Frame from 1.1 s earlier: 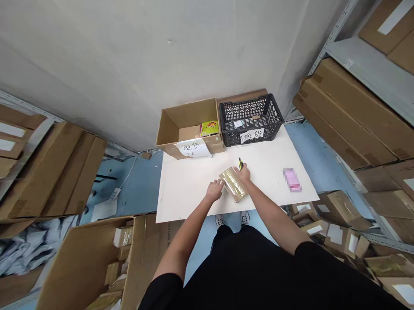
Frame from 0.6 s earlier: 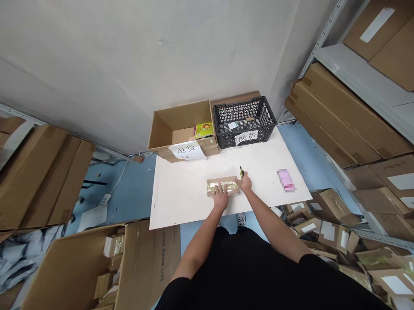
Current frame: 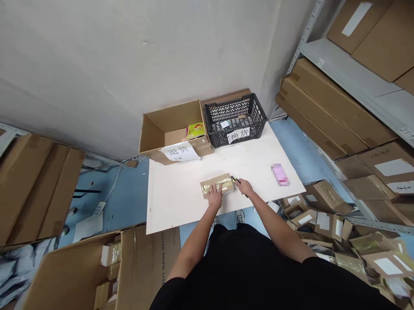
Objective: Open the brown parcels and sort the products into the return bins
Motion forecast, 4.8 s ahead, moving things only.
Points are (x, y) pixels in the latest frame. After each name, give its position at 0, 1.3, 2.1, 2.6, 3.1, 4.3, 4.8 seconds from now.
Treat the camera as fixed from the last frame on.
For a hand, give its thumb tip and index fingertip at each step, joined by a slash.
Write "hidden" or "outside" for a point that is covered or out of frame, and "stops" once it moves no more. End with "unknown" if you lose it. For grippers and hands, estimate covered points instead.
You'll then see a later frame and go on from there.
small brown cardboard parcel: (217, 185) (210, 189) (173, 195) (182, 192) (183, 192) (210, 187) (210, 186)
black and yellow utility knife: (239, 183) (223, 181) (185, 199) (184, 185) (182, 186) (225, 175) (232, 188)
left hand: (222, 192)/(220, 184) (210, 198)/(208, 190) (168, 205)/(168, 194) (187, 201)/(184, 187) (187, 199)/(184, 187) (217, 197)/(209, 189) (219, 192)/(217, 180)
right hand: (236, 181)/(237, 185) (220, 174)/(219, 178) (180, 192)/(183, 196) (182, 188)/(183, 185) (181, 188)/(183, 184) (217, 182)/(225, 177) (229, 184)/(230, 185)

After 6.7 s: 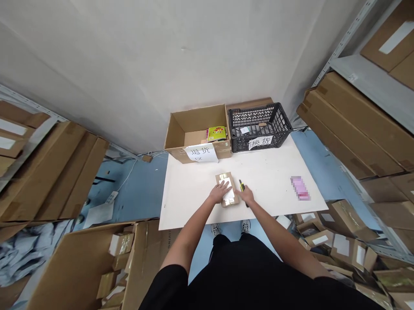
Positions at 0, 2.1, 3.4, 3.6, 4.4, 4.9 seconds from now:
small brown cardboard parcel: (227, 189) (232, 188) (217, 193) (215, 196) stops
black and yellow utility knife: (243, 190) (262, 195) stops
left hand: (223, 200)/(232, 188) (229, 191)/(224, 181) (214, 203)/(216, 205) (212, 213)/(214, 209) (209, 214)/(210, 214) (208, 214)/(209, 204)
right hand: (235, 190)/(241, 189) (239, 192)/(245, 190) (232, 191)/(233, 185) (223, 190)/(222, 188) (216, 186)/(215, 178) (208, 202)/(205, 193)

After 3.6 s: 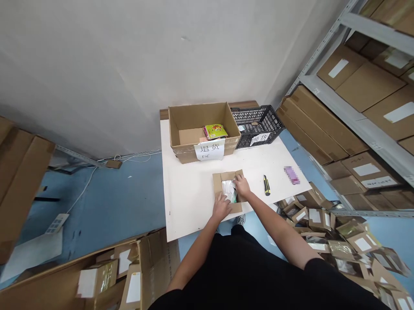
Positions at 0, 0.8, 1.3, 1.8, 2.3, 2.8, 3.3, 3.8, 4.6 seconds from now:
green and white product box: hidden hidden hidden hidden hidden (228, 200) (227, 193) (231, 190) (229, 186)
left hand: (231, 208)/(230, 204) (225, 210)/(226, 210) (224, 211)/(224, 200) (225, 203)/(227, 195) (225, 200)/(227, 191) (225, 202)/(228, 194) (222, 203)/(222, 190) (225, 200)/(224, 187) (221, 197)/(219, 187)
right hand: (236, 184)/(233, 183) (230, 181)/(226, 174) (222, 199)/(217, 190) (233, 203)/(228, 196) (226, 203)/(226, 190) (232, 204)/(231, 191) (221, 204)/(225, 186) (227, 202)/(228, 185) (226, 197)/(229, 180)

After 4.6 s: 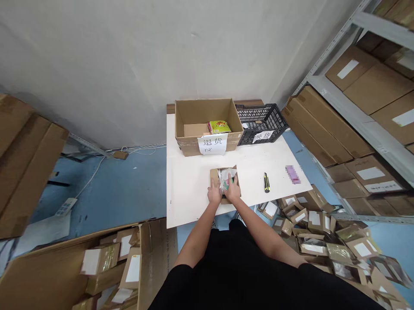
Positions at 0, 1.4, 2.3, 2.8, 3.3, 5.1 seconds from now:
small brown cardboard parcel: (224, 183) (213, 181) (203, 178) stops
green and white product box: (229, 180) (224, 178) (238, 174) (238, 169) (241, 170) (242, 167)
left hand: (221, 190)/(219, 180) (209, 185)/(209, 178) (211, 167)/(207, 157) (241, 173)/(235, 163) (243, 172)/(241, 162) (242, 176)/(237, 161)
right hand: (225, 190)/(229, 174) (232, 183)/(230, 175) (241, 174)/(238, 170) (242, 162)/(238, 162) unknown

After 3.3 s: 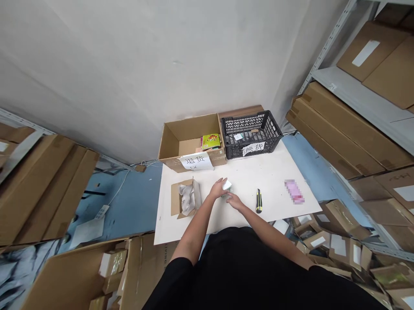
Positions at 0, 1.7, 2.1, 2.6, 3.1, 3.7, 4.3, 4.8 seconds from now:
green and white product box: (226, 189) (227, 186) (217, 186) stops
pink bottle with silver lid: hidden (224, 179) (219, 173) (211, 172) (215, 169) (218, 168) (218, 160) (219, 166)
left hand: (227, 191)/(227, 179) (225, 196)/(223, 179) (224, 184)/(216, 163) (214, 176)/(202, 148) (215, 169)/(203, 144) (221, 166)/(204, 143) (220, 159)/(204, 138) (223, 164)/(208, 144)

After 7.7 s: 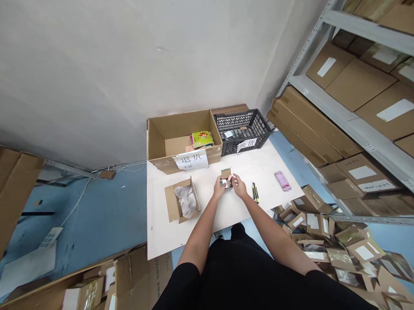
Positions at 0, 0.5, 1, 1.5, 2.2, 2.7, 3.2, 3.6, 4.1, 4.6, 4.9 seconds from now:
green and white product box: (226, 181) (227, 181) (227, 181) (230, 183) (230, 181) (229, 186) (228, 186) (230, 184) (234, 150) (230, 129) (239, 130)
left hand: (226, 183)/(223, 175) (226, 183)/(223, 177) (226, 183)/(222, 176) (228, 185)/(230, 180) (230, 185)/(226, 176) (224, 186)/(225, 175) (226, 191)/(227, 184) (227, 189)/(226, 181) (230, 154)/(227, 148) (224, 133)/(221, 122) (206, 158)/(204, 148)
right hand: (232, 182)/(231, 175) (231, 184)/(228, 179) (231, 184)/(228, 183) (233, 184)/(229, 182) (234, 185)/(232, 181) (233, 186)/(232, 183) (233, 190)/(230, 185) (233, 188)/(233, 181) (236, 153)/(235, 150) (232, 131)/(230, 123) (227, 147)/(225, 137)

